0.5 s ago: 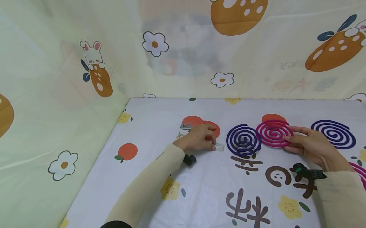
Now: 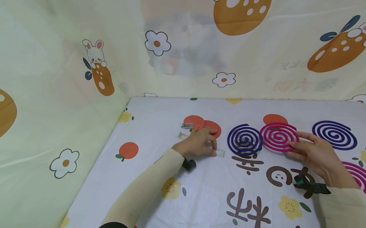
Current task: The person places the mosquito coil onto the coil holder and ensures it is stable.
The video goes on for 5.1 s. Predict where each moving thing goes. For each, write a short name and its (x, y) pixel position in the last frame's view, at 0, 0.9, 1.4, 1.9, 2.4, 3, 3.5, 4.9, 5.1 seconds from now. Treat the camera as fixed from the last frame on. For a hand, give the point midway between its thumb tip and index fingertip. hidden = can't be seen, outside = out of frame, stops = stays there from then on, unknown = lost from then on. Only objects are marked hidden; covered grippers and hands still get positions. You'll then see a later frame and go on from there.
pink spiral mosquito coil: (279, 137) (289, 144) (271, 149) (253, 154) (239, 159) (236, 162) (234, 163) (234, 167) (234, 168)
small metal coil holder: (220, 153) (220, 158) (220, 160) (221, 163) (223, 165) hidden hidden hidden hidden
left hand: (220, 151) (220, 156) (220, 159) (221, 161) (223, 164) (222, 164) (221, 161) (223, 176) (223, 178)
right hand: (292, 133) (303, 142) (289, 147) (272, 151) (256, 154) (251, 156) (248, 157) stops

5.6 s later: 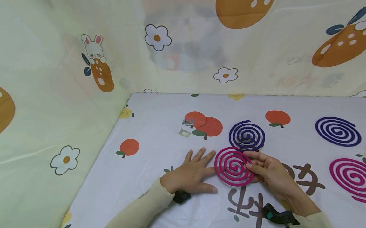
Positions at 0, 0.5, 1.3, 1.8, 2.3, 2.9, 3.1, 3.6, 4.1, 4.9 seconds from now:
right hand: (248, 156) (247, 156) (244, 157) stops

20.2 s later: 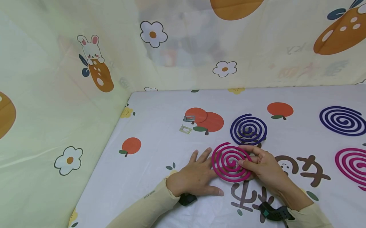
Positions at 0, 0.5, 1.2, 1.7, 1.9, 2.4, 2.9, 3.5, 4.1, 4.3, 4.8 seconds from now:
right hand: (242, 151) (241, 152) (241, 152) (240, 153) (240, 154) (240, 154) (240, 153) (240, 154) (239, 154) (240, 157) (244, 162)

